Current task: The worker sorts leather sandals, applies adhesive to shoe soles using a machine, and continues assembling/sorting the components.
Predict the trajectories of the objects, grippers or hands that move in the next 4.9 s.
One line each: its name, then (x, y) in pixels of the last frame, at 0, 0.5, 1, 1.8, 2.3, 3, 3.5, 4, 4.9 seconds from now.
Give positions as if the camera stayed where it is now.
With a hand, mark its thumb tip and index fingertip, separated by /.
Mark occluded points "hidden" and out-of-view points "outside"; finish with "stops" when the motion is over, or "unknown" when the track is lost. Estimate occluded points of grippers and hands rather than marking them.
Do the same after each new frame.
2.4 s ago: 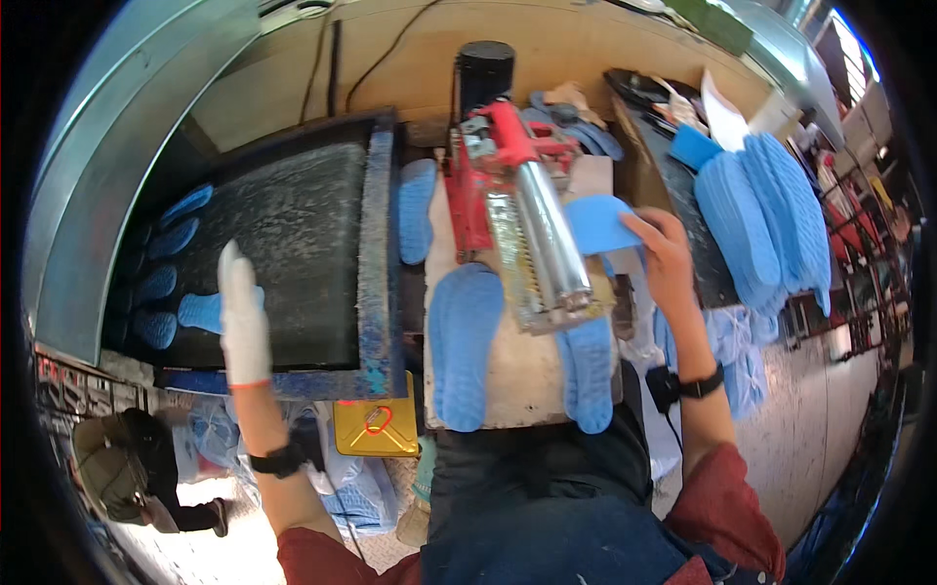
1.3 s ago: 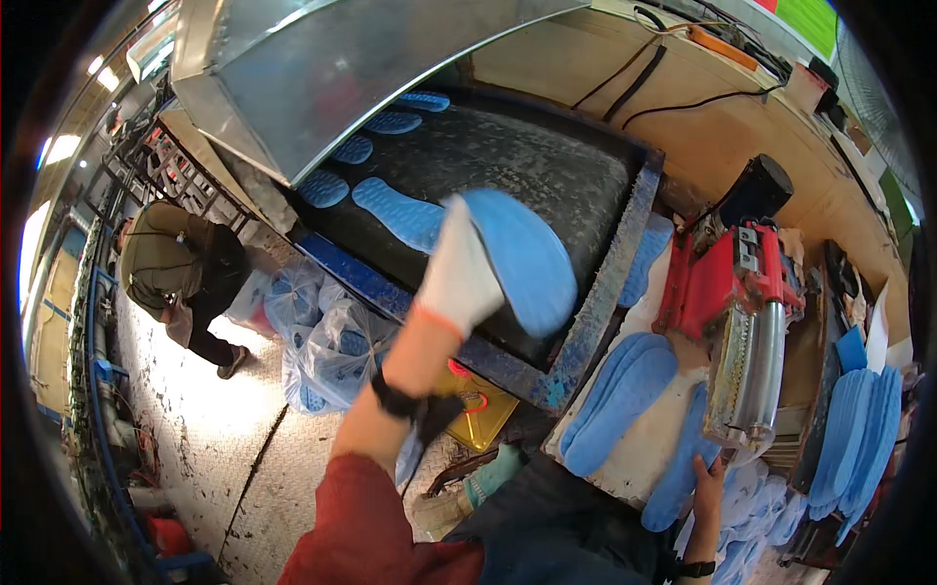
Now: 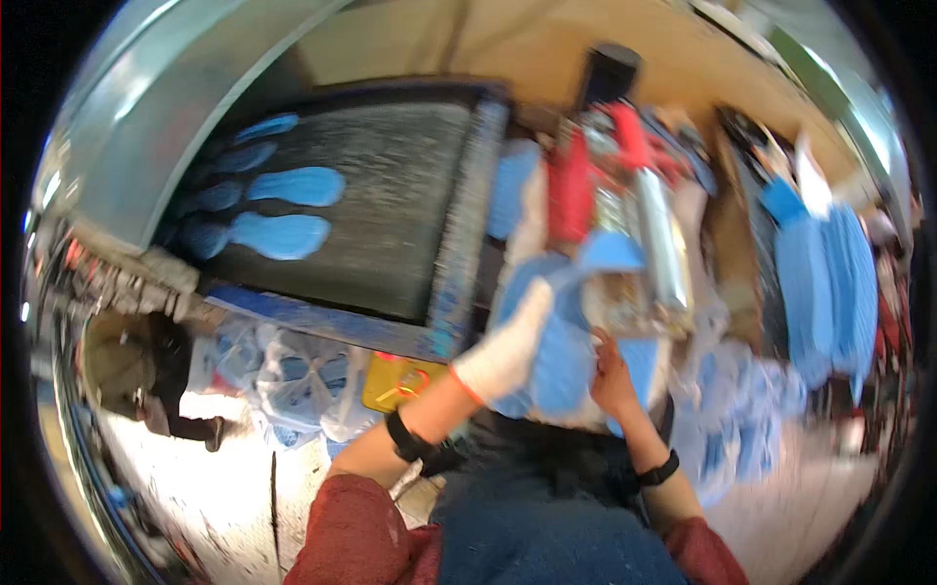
blue shoe sole: (568, 285) (356, 169) (294, 151) stops
blue shoe sole: (558, 366) (590, 343) (682, 245) (545, 330) (348, 117) (327, 116) stops
blue shoe sole: (637, 373) (637, 373) (637, 373) (624, 388) (623, 362) (688, 246) (584, 270) (447, 307) (358, 255)
blue shoe sole: hidden (523, 315) (523, 315) (523, 315) (523, 315) (523, 315) (523, 315) (538, 310) (653, 257)
left hand: (543, 279)/(580, 286) (320, 142)/(352, 141) (350, 106)/(371, 108) (518, 293)/(564, 296) (290, 109)/(324, 104) (520, 162)/(545, 143) (549, 246)/(581, 242) (423, 292)/(434, 275) (571, 189)/(585, 183)
right hand: (583, 358)/(592, 338) (604, 336)/(601, 324) (710, 273)/(698, 246) (623, 372)/(648, 339) (630, 382)/(642, 360) (716, 282)/(708, 246) (651, 350)/(648, 336) (558, 323)/(564, 309) (672, 336)/(681, 318)

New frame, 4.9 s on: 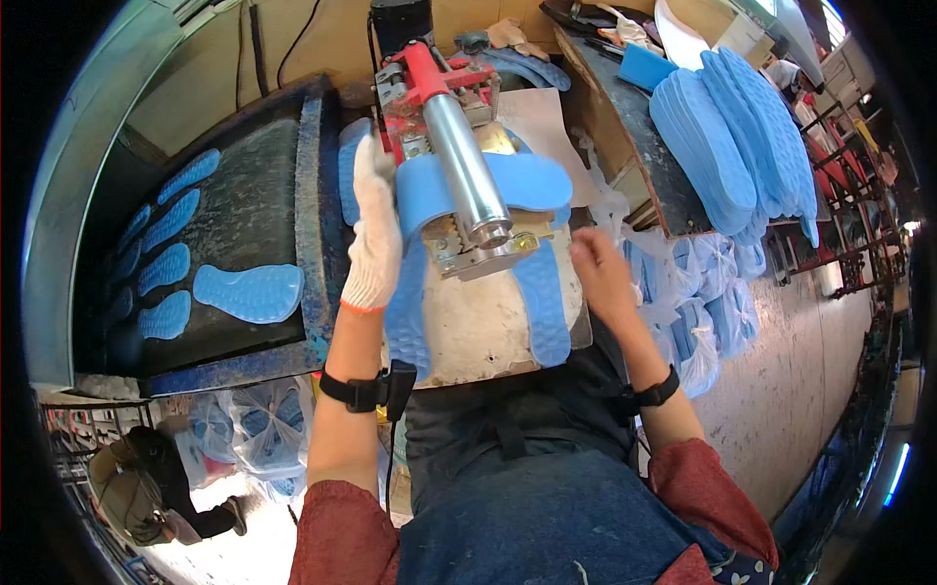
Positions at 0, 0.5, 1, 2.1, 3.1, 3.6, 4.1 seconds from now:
blue shoe sole: (476, 183) (381, 349) (249, 230) (239, 236) stops
blue shoe sole: (542, 297) (553, 313) (534, 152) (290, 209) (244, 173) stops
blue shoe sole: (407, 310) (407, 310) (407, 310) (401, 296) (459, 182) (296, 237) (298, 97)
left hand: (363, 153)/(400, 136) (314, 301)/(370, 274) (208, 233)/(232, 228) (236, 196)/(264, 173) (397, 185)/(379, 152) (306, 239)/(378, 238) (262, 141)/(243, 136)
right hand: (571, 253)/(576, 230) (549, 282)/(548, 269) (583, 174)/(558, 149) (424, 294)/(428, 277) (578, 240)/(577, 224) (569, 302)/(563, 287) (639, 337)/(641, 314)

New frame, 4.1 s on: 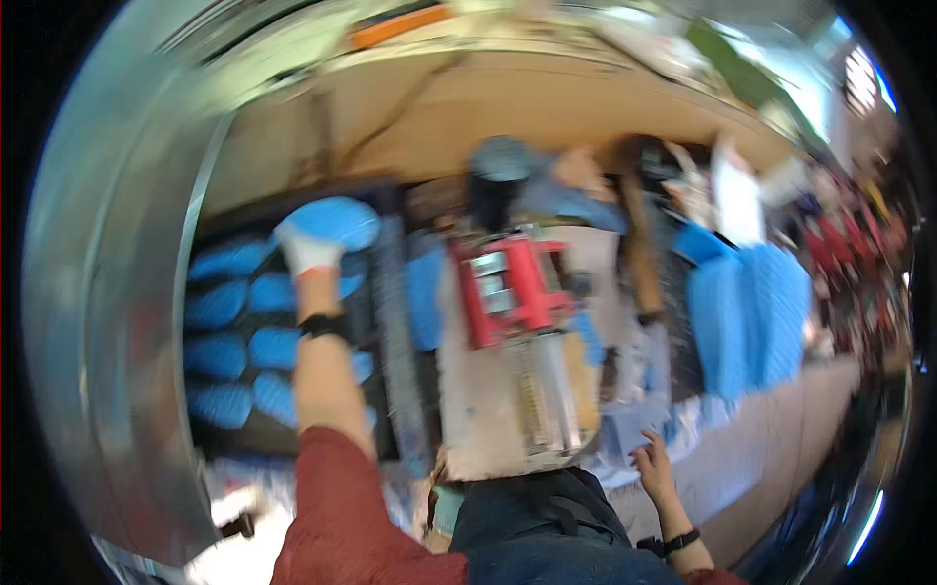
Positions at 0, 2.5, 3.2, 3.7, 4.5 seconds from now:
left hand: (284, 249)/(259, 237) (763, 418)/(757, 407) (792, 369)/(785, 364) (828, 356)/(824, 349) (857, 324)/(854, 324)
right hand: (620, 446)/(624, 427) (857, 501)/(856, 496) (854, 424)/(854, 422) (857, 405)/(857, 404) (866, 339)/(865, 338)

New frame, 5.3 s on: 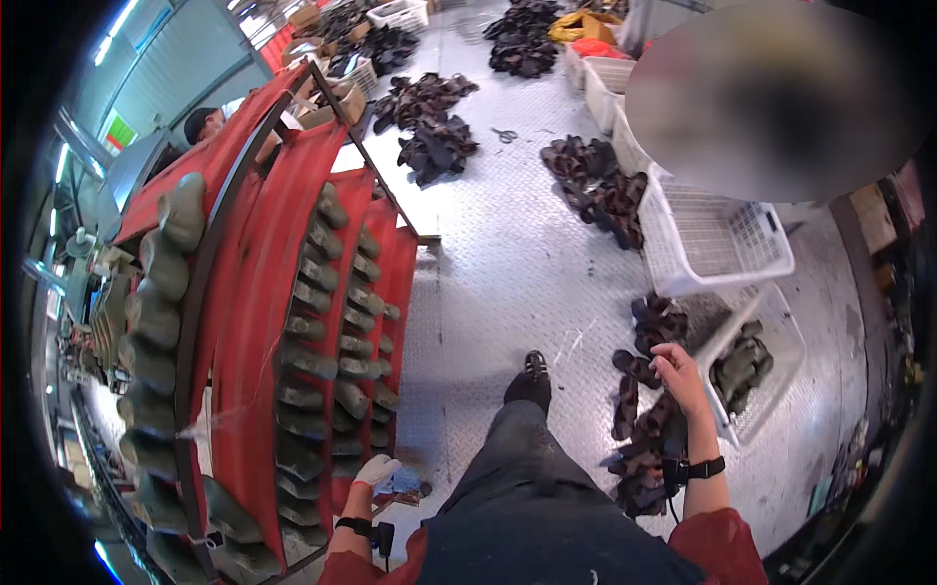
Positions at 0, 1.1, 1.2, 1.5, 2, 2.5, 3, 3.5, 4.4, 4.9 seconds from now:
brown leather sandal: hidden (541, 120) (541, 120) (548, 148) (534, 156) (498, 125) (494, 136) (490, 137) (475, 133) (476, 105)
brown leather sandal: hidden (571, 189) (571, 189) (571, 189) (565, 199) (537, 144) (543, 142) (543, 142) (537, 149) (490, 126)
brown leather sandal: hidden hidden hidden hidden hidden hidden (612, 206) (618, 223) (551, 175) (504, 139)
left hand: (401, 461)/(397, 467) (464, 121)/(462, 125) (473, 121)/(472, 125) (520, 156)/(516, 154) (531, 161)/(539, 158) (490, 127)/(500, 119) (488, 126)/(499, 120) (489, 125)/(499, 119) (471, 119)/(484, 113) (478, 101)/(483, 95)
right hand: (659, 365)/(654, 357) (572, 149)/(573, 151) (572, 152)/(574, 153) (545, 176)/(552, 175) (567, 207)/(572, 198) (538, 148)/(538, 150) (613, 177)/(618, 179) (631, 209)/(633, 215) (547, 176)/(554, 170) (628, 186)/(632, 187)

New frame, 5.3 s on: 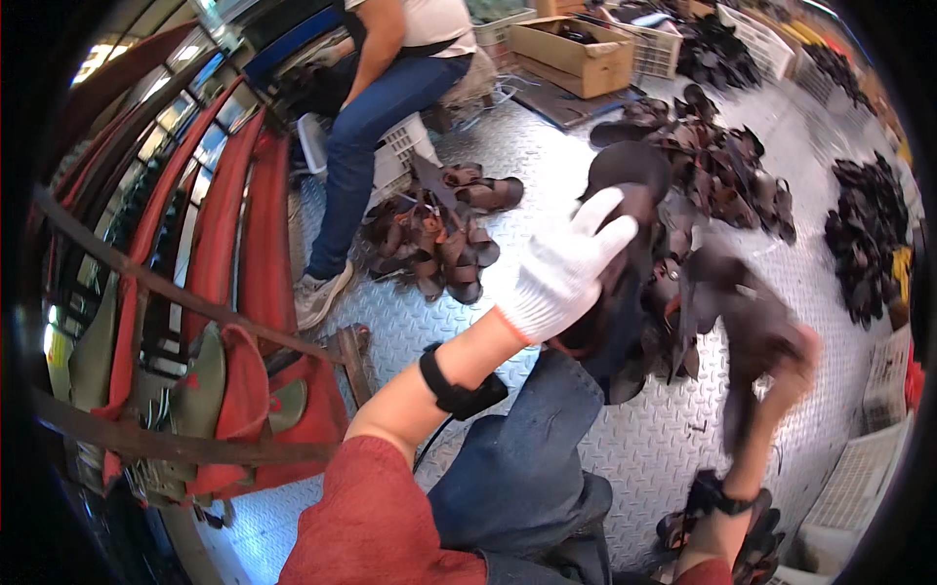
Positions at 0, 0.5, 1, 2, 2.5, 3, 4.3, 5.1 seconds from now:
brown leather sandal: (615, 249) (504, 263) (481, 251) (447, 289) (431, 310) (422, 295) (402, 268) (402, 265)
brown leather sandal: (736, 300) (527, 230) (488, 204) (444, 244) (429, 258) (428, 254) (421, 232) (422, 234)
left hand: (595, 255)/(626, 228) (506, 250)/(532, 202) (473, 225)/(471, 211) (435, 274)/(431, 257) (429, 298)/(434, 289) (422, 282)/(425, 275) (403, 260)/(405, 252) (401, 257)/(404, 247)
right hand: (783, 358)/(790, 335) (548, 214)/(536, 191) (455, 142)/(421, 106) (603, 288)/(583, 267) (533, 382)/(524, 377) (544, 370)/(533, 364) (547, 363)/(537, 356) (551, 363)/(542, 356)

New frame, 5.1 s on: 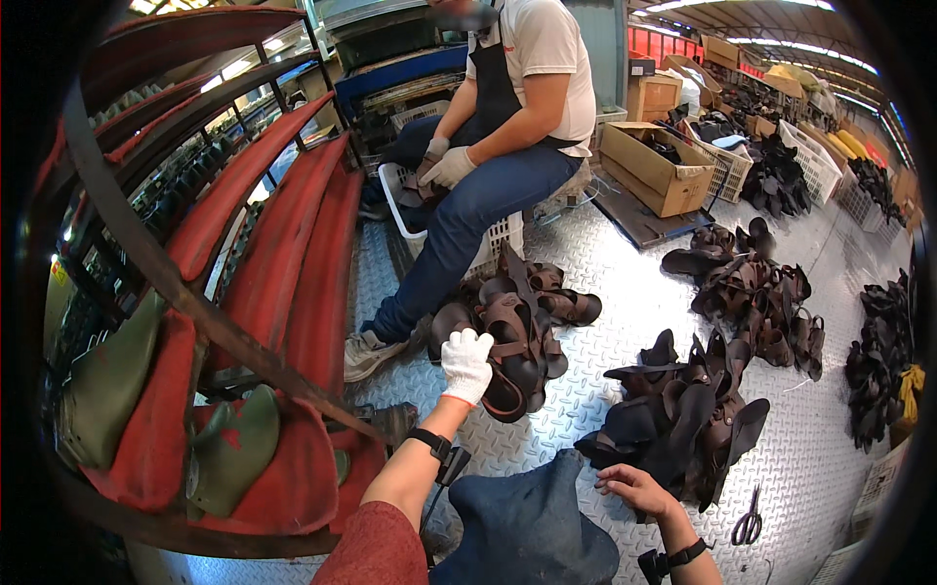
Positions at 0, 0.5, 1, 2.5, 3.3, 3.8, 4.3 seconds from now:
brown leather sandal: (480, 363) (473, 340) (466, 313) (504, 344) hidden hidden hidden
brown leather sandal: (512, 339) (507, 321) (505, 289) (524, 301) hidden hidden hidden
left hand: (481, 353)/(486, 345) (475, 337)/(478, 327) (468, 311)/(471, 300) (498, 327)/(502, 314) (550, 339)/(550, 313) (527, 345)/(539, 329) (527, 318)/(525, 316)
right hand: (609, 485)/(599, 477) (611, 484)/(601, 476) (614, 485)/(605, 478) (623, 493)/(616, 485) (667, 486)/(661, 475) (696, 518)/(692, 505) (672, 509)/(666, 499)

